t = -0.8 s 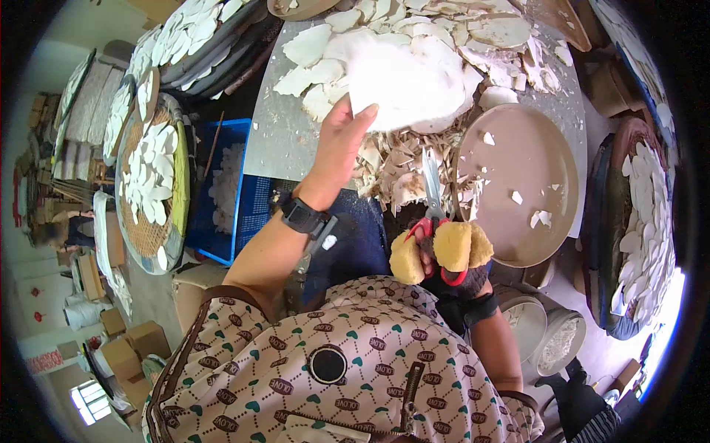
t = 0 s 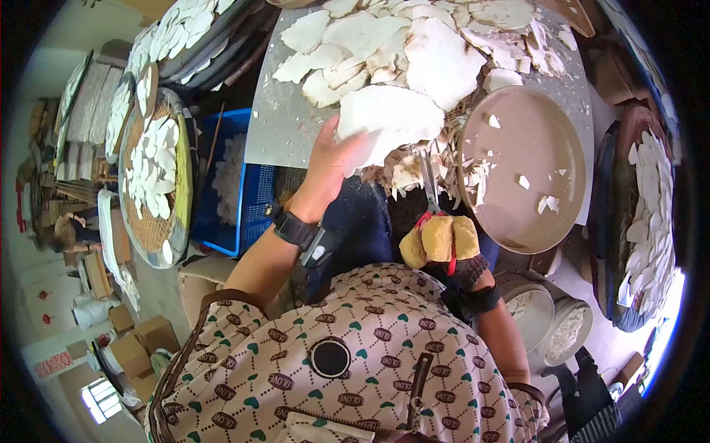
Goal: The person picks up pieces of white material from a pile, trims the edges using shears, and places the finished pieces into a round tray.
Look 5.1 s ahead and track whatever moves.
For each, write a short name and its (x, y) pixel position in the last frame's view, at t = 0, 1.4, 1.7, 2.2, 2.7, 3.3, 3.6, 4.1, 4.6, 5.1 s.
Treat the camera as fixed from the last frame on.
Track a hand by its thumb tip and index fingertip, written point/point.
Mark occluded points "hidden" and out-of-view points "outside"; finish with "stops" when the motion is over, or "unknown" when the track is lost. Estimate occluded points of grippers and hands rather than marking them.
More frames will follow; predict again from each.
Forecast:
red shears with yellow padded handles: (435, 217) (429, 207) (424, 213) (424, 213) (415, 204) (419, 196) (431, 196) (452, 207) (433, 207) (428, 202)
large flat white slice: (388, 120) (407, 135) (400, 92) (377, 106) (383, 125) (369, 124) (356, 82) (400, 181) (376, 145) (370, 144)
left hand: (357, 130)/(354, 109) (379, 161)/(380, 138) (355, 117)/(365, 103) (348, 97)/(356, 95) (360, 113)/(367, 109) (361, 114)/(367, 106) (342, 124)/(343, 111) (369, 211)/(373, 177) (356, 161)/(317, 130) (350, 155)/(317, 118)
right hand: (442, 229)/(429, 221) (440, 222)/(424, 212) (437, 220)/(421, 211) (432, 225)/(417, 213) (432, 221)/(412, 210) (414, 223)/(405, 207) (442, 207)/(422, 202) (465, 216)/(449, 204) (424, 228)/(419, 214) (417, 227)/(415, 212)

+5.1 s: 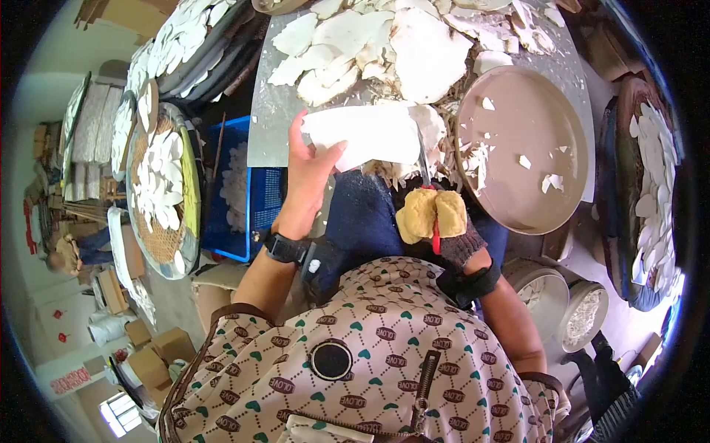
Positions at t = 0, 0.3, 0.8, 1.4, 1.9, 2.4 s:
red shears with yellow padded handles: (428, 189) (428, 188) (432, 190) (443, 186) (437, 191) (453, 195)
large flat white slice: (364, 135) (365, 137) (370, 143) (384, 135) (379, 120) (398, 153)
left hand: (345, 147)/(310, 115) (345, 145)/(314, 110) (351, 151)/(322, 110) (361, 142)/(332, 93) (381, 147)/(342, 108) (372, 164)/(378, 140)
right hand: (420, 216)/(416, 200) (421, 212)/(415, 200) (424, 208)/(415, 202) (447, 200)/(432, 191) (433, 209)/(424, 204) (463, 209)/(446, 199)

